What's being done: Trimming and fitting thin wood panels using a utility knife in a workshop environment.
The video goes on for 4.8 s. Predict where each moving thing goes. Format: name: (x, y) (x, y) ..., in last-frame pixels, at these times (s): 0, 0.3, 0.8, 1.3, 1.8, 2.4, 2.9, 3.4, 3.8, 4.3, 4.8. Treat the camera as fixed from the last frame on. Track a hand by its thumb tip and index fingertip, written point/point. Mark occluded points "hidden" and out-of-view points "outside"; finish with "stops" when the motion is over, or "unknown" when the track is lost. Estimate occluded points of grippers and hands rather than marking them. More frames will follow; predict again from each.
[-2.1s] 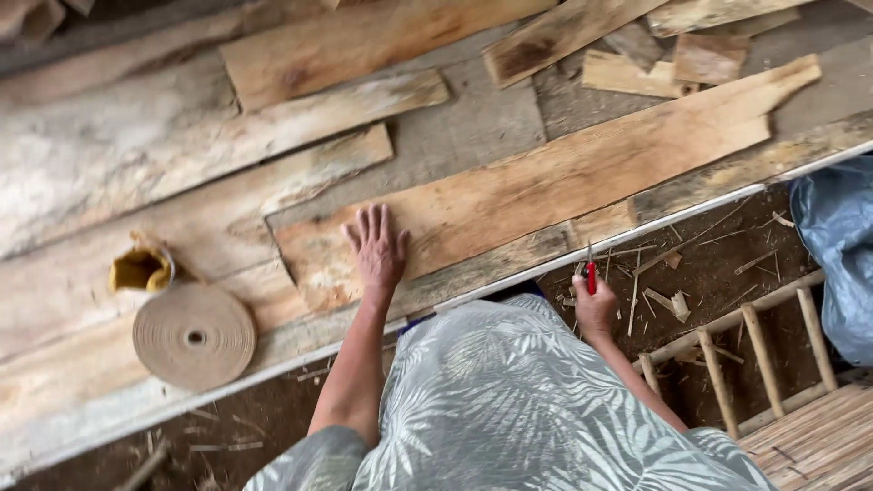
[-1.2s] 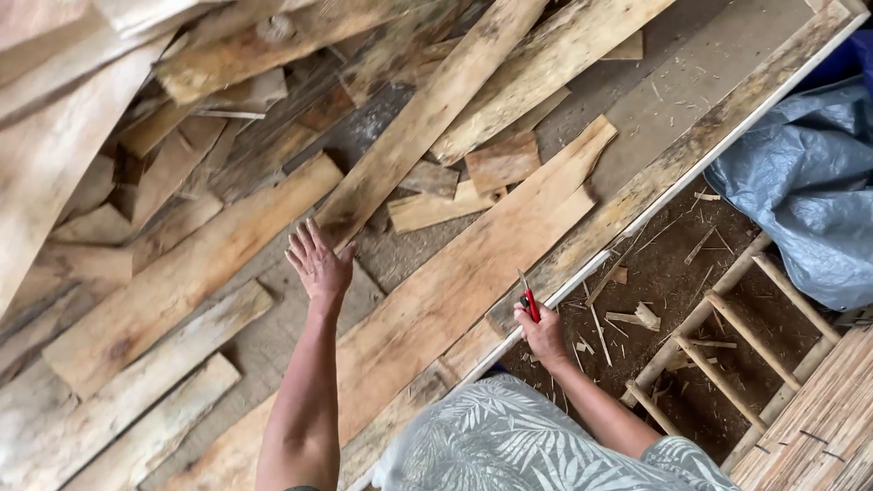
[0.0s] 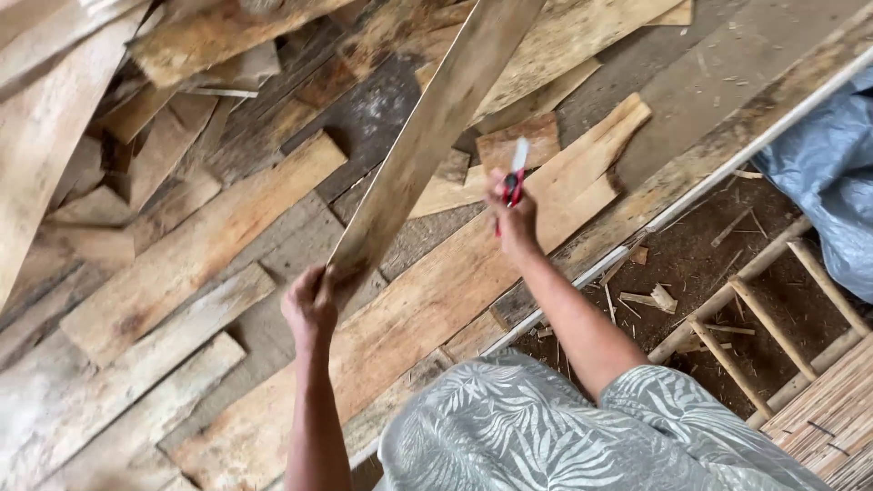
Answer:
red utility knife: (514, 185) (538, 130) (536, 179) (533, 238) (530, 310) (507, 331) (430, 261) (418, 216) (402, 192) stops
brown wood strip with dark end: (430, 136) (389, 108) (370, 135) stops
long pale mottled wood strip: (573, 41) (573, 41) (574, 85) (576, 132) (480, 121) (321, 230) (333, 251) (393, 250) (386, 239) (382, 244) (384, 256)
left hand: (331, 267)/(333, 266) (342, 176)/(325, 169) (387, 301)/(360, 278) (358, 316)/(326, 297) (251, 312)/(222, 230) (231, 356)/(235, 334) (330, 351)/(333, 341) (226, 444)/(235, 442) (213, 433)/(225, 426) (208, 424)/(222, 424) (223, 404)/(232, 417)
right hand: (488, 187)/(497, 175) (507, 126)/(523, 117) unknown

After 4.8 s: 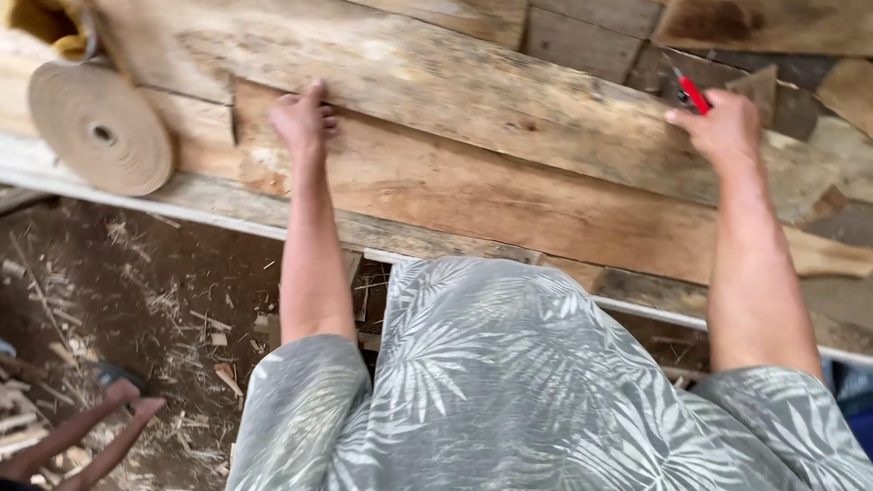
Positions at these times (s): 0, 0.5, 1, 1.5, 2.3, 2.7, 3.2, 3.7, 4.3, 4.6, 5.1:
red utility knife: (692, 93) (699, 86) (692, 98) (675, 118) (568, 118) (582, 107) (576, 99) (571, 97) (566, 105) (570, 104) (568, 95)
long pale mottled wood strip: (525, 106) (519, 98) (523, 101) (522, 103) (501, 102) (502, 102) (501, 96) (502, 97) (510, 98) (509, 97) (485, 92)
left hand: (319, 78)/(318, 100) (321, 80)/(325, 96) (319, 81)/(316, 105) (322, 82)/(325, 95) (315, 78)/(320, 100) (313, 80)/(319, 97) (309, 76)/(283, 85) (357, 16)/outside (353, 16)/outside (349, 10)/outside (337, 4)/outside
right hand: (666, 112)/(703, 124) (667, 108)/(710, 114) (667, 105)/(695, 98) (642, 122)/(691, 94) (555, 131)/(586, 77) (565, 122)/(597, 72) (562, 120)/(589, 68) (559, 122)/(580, 69) (555, 125)/(585, 67) (554, 119)/(579, 69) (554, 109)/(581, 57)

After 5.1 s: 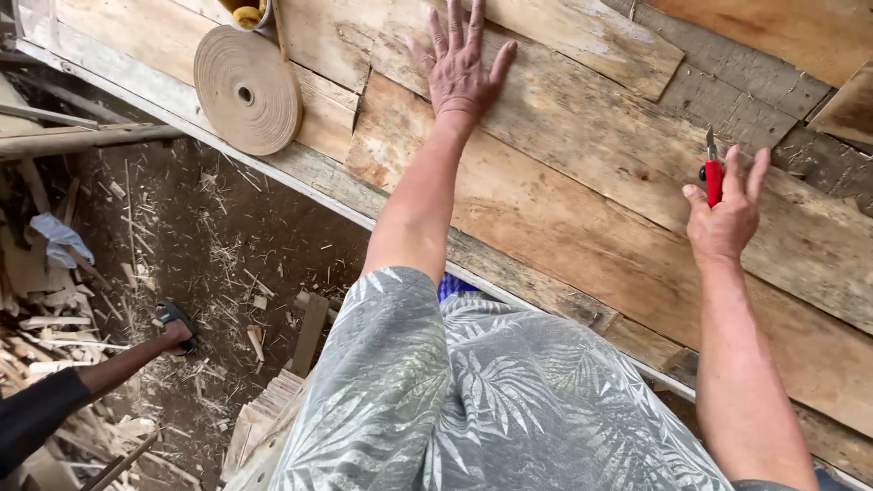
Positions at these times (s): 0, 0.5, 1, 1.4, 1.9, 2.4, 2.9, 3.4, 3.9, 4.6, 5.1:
red utility knife: (712, 177) (657, 188) (659, 199) (662, 202) (679, 254) (768, 319) (754, 307) (756, 319) (689, 246) (687, 244) (651, 251)
long pale mottled wood strip: (628, 154) (607, 145) (618, 154) (633, 161) (643, 170) (728, 219) (712, 212) (708, 219) (669, 161) (636, 138) (622, 166)
left hand: (513, 44)/outside (510, 44)/outside (481, 85)/(460, 12) (431, 78)/(378, 25) (424, 75)/(409, 49) (396, 74)/(397, 41) (367, 59)/(355, 24) (367, 50)/(365, 22) (373, 43)/(368, 21) (391, 51)/(390, 45) (390, 69)/(381, 70)
right hand: (690, 187)/(740, 144) (637, 190)/(685, 171) (638, 202)/(682, 179) (636, 206)/(685, 195) (651, 222)/(688, 275) (754, 287)/(778, 292) (742, 282)/(754, 283) (743, 299)/(754, 292) (675, 224)/(684, 221) (675, 219)/(684, 216) (642, 227)/(645, 228)

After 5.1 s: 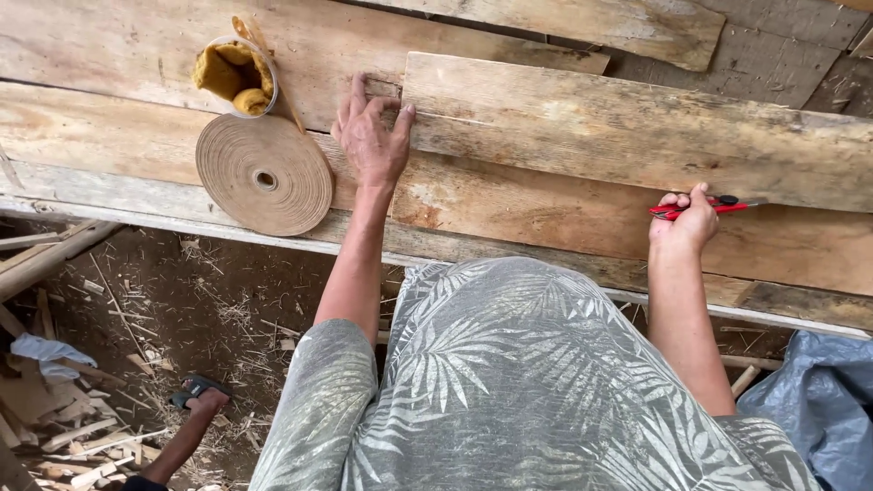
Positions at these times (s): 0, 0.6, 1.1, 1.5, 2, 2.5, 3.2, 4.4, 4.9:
red utility knife: (716, 206) (772, 208) (841, 195) (749, 152) (787, 182) (760, 207) (736, 208) (625, 177) (619, 177)
long pale mottled wood strip: (689, 140) (740, 138) (727, 154) (687, 144) (659, 149) (591, 172) (597, 189) (590, 214) (617, 205)
left hand: (412, 106)/(400, 108) (426, 144)/(414, 94) (379, 140)/(371, 141) (361, 125)/(362, 141) (349, 118)/(354, 138) (262, 152)/(265, 158) (248, 180)/(256, 201) (381, 216)/(325, 232) (393, 226)/(336, 258)
right hand: (699, 184)/(705, 185) (746, 175)/(762, 195) (804, 175)/(816, 171) (735, 157)/(763, 136) (757, 175)/(795, 171) (737, 202)/(766, 196) (742, 201)/(746, 199) (629, 172)/(633, 175) (632, 173)/(645, 159)

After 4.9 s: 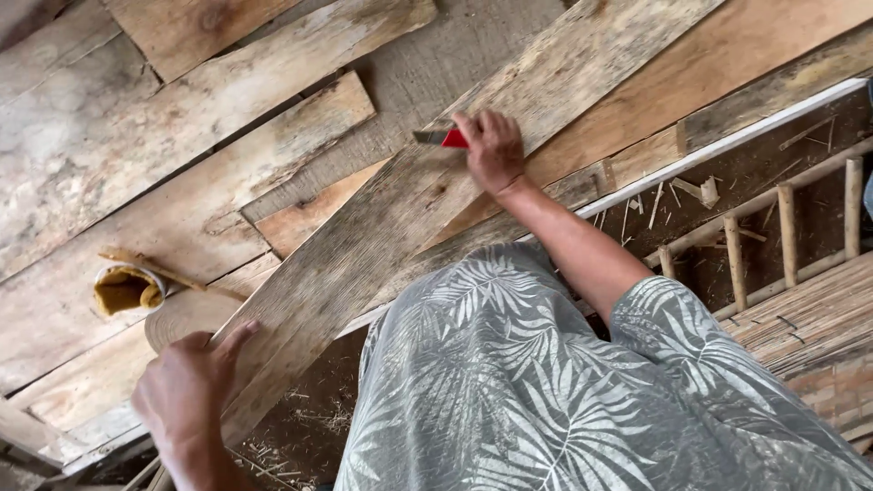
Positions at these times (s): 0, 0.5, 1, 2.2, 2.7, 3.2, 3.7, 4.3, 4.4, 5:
red utility knife: (450, 138) (483, 90) (365, 186) (360, 211) (417, 136) (468, 81) (527, 36) (408, 150) (392, 169) (427, 130)
long pale mottled wood strip: (443, 170) (419, 187) (440, 169) (447, 163) (449, 155) (461, 147) (429, 172) (398, 194) (389, 204) (410, 190)
left hand: (258, 324)/(222, 380) (247, 322)/(212, 366) (262, 304)/(226, 346) (244, 358)/(238, 363) unknown
right hand: (459, 127)/(456, 110) (500, 87)/(487, 68) (367, 159)/(350, 148) (364, 186)/(346, 172) (417, 119)/(418, 90) (474, 72)/(475, 35) (522, 36)/outside (404, 135)/(398, 112) (385, 154)/(379, 131) (425, 119)/(425, 88)

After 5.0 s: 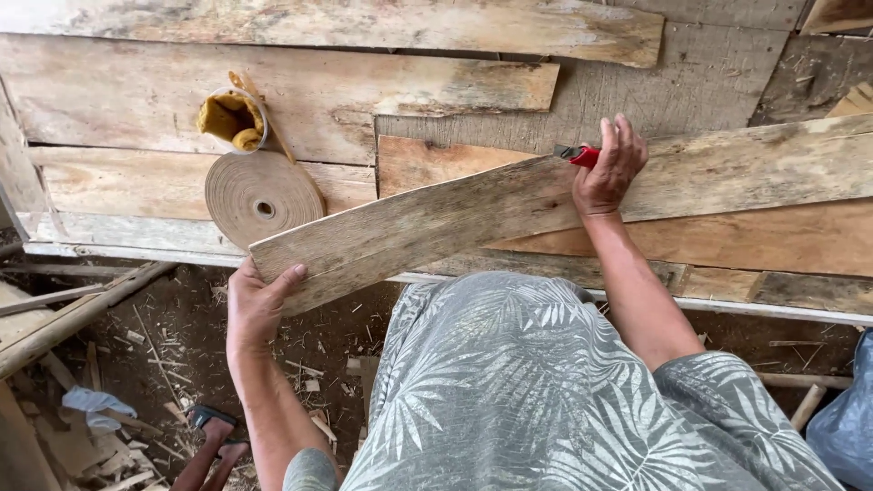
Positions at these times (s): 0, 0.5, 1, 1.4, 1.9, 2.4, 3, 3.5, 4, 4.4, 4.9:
red utility knife: (582, 155) (728, 202) (702, 199) (721, 187) (739, 190) (740, 187) (752, 187) (749, 178) (702, 120) (698, 125) (690, 119)
long pale mottled wood strip: (559, 194) (572, 182) (594, 124) (592, 116) (603, 119) (614, 117) (613, 114) (643, 117) stops
left hand: (313, 267)/(299, 258) (290, 216)/(271, 197) (318, 89)/(299, 86) (337, 73)/(317, 62) (353, 78)/(315, 57) (369, 85)/(326, 58) (398, 92)/(342, 54) (412, 98)/(351, 50) (415, 98)/(365, 54) (413, 101)/(363, 55) (424, 104)/(371, 60)
right hand: (587, 146)/(607, 122) (726, 197)/(743, 186) (686, 184)/(691, 191) (692, 177)/(706, 181) (707, 185)/(717, 180) (709, 181)/(748, 181) (724, 173)/(751, 180) (723, 171)/(741, 180) (680, 107)/(725, 94) (674, 113)/(725, 96) (663, 117)/(713, 83)

